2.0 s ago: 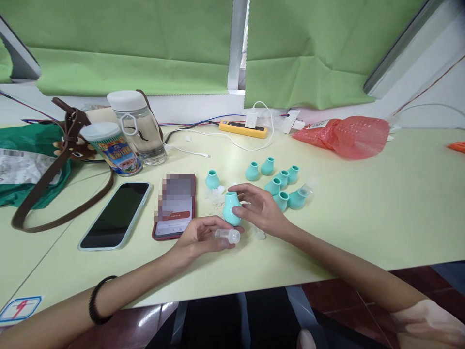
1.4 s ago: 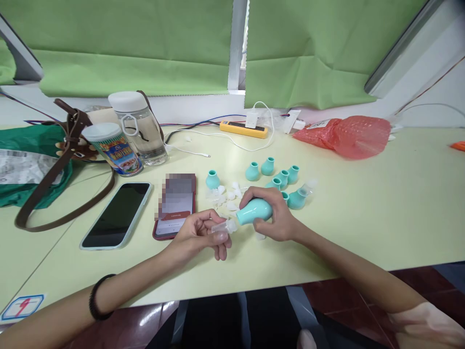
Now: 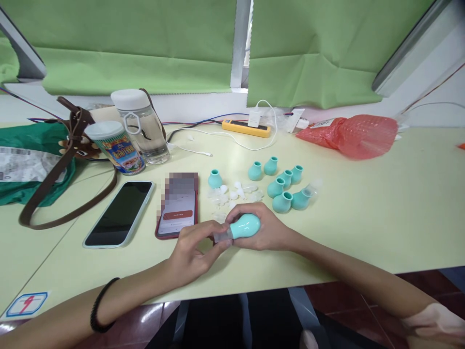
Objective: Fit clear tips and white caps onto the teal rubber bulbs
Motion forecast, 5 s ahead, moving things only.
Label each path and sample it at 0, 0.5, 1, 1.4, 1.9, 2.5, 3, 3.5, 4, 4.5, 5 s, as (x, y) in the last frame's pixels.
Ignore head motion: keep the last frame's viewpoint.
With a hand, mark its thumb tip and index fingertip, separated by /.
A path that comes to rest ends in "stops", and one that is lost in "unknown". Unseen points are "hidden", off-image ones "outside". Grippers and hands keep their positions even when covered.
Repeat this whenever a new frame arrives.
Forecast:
teal rubber bulb: (246, 227) (261, 205) (259, 204) (259, 204) (261, 207) (263, 212) (261, 208) (253, 211) (246, 220) (247, 223) (253, 239)
clear plastic tip: (223, 235) (245, 192) (257, 180) (256, 180) (253, 187) (241, 213) (242, 206) (238, 207) (232, 214) (232, 219) (231, 224)
left hand: (228, 244)/(230, 233) (221, 232)/(226, 216) (237, 226)/(245, 211) (233, 214)/(243, 213) (231, 218)/(243, 218) (233, 216)/(227, 207) (229, 210)/(228, 200) (230, 205)/(231, 201) (228, 206)/(226, 210) (229, 208)/(223, 214) (226, 208)/(220, 216)
right hand: (235, 241)/(227, 228) (244, 207)/(250, 213) (255, 196)/(248, 193) (254, 198)/(248, 194) (253, 203)/(247, 199) (254, 220)/(250, 214) (251, 213)/(256, 208) (243, 212)/(242, 207) (235, 220)/(236, 212) (231, 227)/(234, 228) (228, 222)/(230, 235)

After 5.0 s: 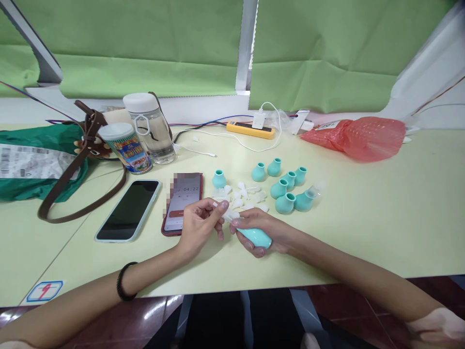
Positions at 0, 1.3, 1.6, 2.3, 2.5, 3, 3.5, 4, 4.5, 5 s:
teal rubber bulb: (256, 238) (247, 247) (255, 221) (239, 169) stops
clear plastic tip: (234, 222) (230, 222) (253, 195) (241, 155) stops
small white cap: (225, 215) (223, 212) (252, 180) (243, 146) (243, 147) (242, 150) stops
clear plastic tip: hidden hidden hidden hidden hidden hidden (241, 200) (241, 222) (240, 232) (245, 248)
left hand: (230, 207)/(224, 215) (226, 206)/(237, 208) (230, 221)/(240, 211) (241, 244)/(244, 239) (241, 245)/(244, 240) (241, 246)/(244, 240) (246, 238)/(247, 234) (243, 225)/(243, 210) (246, 236)/(242, 229) (255, 251)/(242, 243)
right hand: (231, 221)/(233, 233) (235, 230)/(226, 235) (250, 215)/(247, 207) (239, 164)/(238, 150) (239, 166)/(241, 144) (261, 187)/(257, 191) (249, 204)/(238, 198) (246, 234)/(244, 220) (242, 220)/(235, 215) (229, 206)/(231, 204)

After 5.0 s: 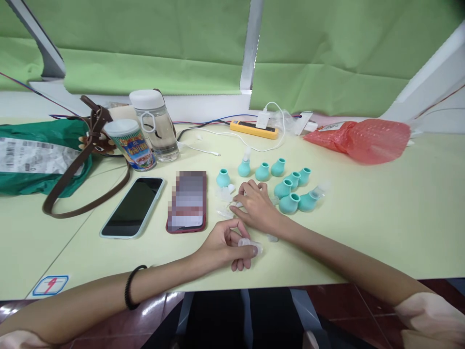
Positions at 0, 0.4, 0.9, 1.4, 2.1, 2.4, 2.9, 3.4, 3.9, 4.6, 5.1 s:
clear plastic tip: (250, 246) (250, 240) (245, 224) (244, 223) (243, 222) (240, 221) (242, 221) (247, 227) (246, 228) (245, 222) (244, 223)
left hand: (260, 250)/(247, 242) (256, 236)/(247, 236) (242, 213)/(247, 218) (250, 225)/(250, 225) (251, 228)/(250, 226) (248, 224)/(248, 225) (248, 226)/(248, 225) (254, 235)/(255, 235) (255, 234)/(256, 237) (251, 234)/(252, 220) (250, 232)/(250, 218)
right hand: (233, 205)/(235, 202) (236, 200)/(236, 204) (251, 219)/(246, 218) (252, 218)/(246, 217) (252, 220)/(244, 216) (251, 231)/(244, 212) (250, 232)/(242, 216) (251, 225)/(241, 221) (250, 225)/(244, 220) (254, 236)/(246, 221) (251, 230)/(243, 225)

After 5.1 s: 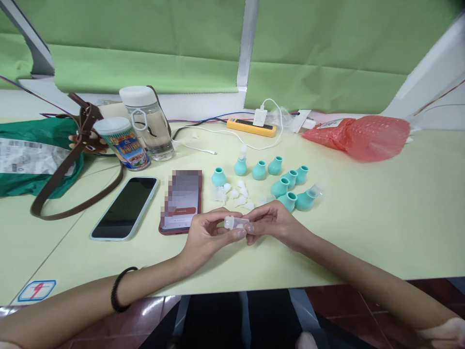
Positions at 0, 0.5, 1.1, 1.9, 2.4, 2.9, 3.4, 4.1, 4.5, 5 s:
teal rubber bulb: (287, 202) (284, 203) (286, 204) (259, 235) (254, 238) (255, 242) (254, 248) (280, 204) (275, 208) (269, 223)
clear plastic tip: (238, 224) (235, 222) (229, 222) (233, 239) (231, 239) (233, 244) (237, 254) (259, 192) (251, 197) (245, 207)
left hand: (244, 234)/(244, 219) (246, 233)/(242, 221) (231, 214)/(234, 236) (235, 251)/(223, 252) (234, 251)/(221, 248) (225, 252)/(220, 254) (223, 254)/(225, 259) (245, 227)/(255, 209) (237, 221)/(252, 214) (234, 220)/(248, 217)
right hand: (245, 232)/(237, 226) (284, 194)/(299, 189) (289, 206)/(294, 201) (257, 235)/(250, 235) (259, 232)/(251, 233) (255, 247)/(252, 248) (255, 259)/(250, 258) (261, 204)/(264, 201) (255, 212)/(258, 206) (253, 216)/(254, 227)

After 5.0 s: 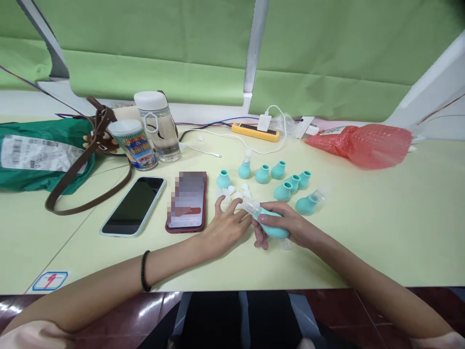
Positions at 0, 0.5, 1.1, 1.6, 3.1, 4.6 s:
teal rubber bulb: (274, 224) (277, 211) (277, 217) (271, 222) (271, 224) (325, 180)
clear plastic tip: (251, 208) (253, 206) (253, 213) (252, 221) (252, 216) (339, 168)
small white cap: hidden (238, 205) (240, 210) (242, 219) (240, 211) (346, 161)
left hand: (238, 221)/(251, 219) (244, 216)/(244, 216) (246, 219)/(246, 209) (244, 228)/(244, 221) (245, 216)/(249, 208) (236, 219)/(242, 212)
right hand: (258, 217)/(258, 227) (261, 215)/(257, 209) (266, 222)/(261, 218) (260, 228)/(257, 224) (253, 226)/(249, 216) (275, 198)/(269, 192)

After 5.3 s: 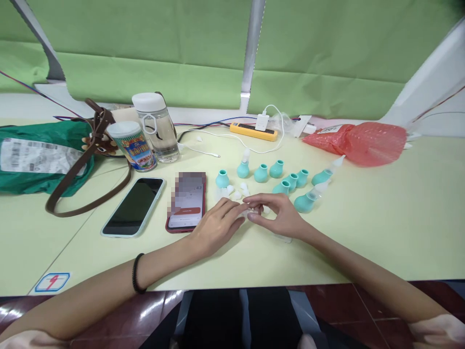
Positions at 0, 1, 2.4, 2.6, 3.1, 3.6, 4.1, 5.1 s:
clear plastic tip: (251, 210) (248, 238) (248, 236) (246, 229) (244, 224) (243, 222) (248, 221) (250, 224)
left hand: (242, 220)/(250, 207) (244, 241)/(245, 235) (244, 239)/(247, 234) (243, 234)/(247, 227) (242, 228)/(246, 223) (243, 226)/(247, 221) (247, 228)/(251, 217) (245, 239)/(249, 216)
right hand: (250, 215)/(244, 205) (250, 211)/(235, 207) (247, 209)/(241, 209) (248, 206)/(246, 209) (252, 221)/(248, 222) (252, 223)/(248, 220) (252, 219)/(248, 221) (256, 222)/(257, 231)

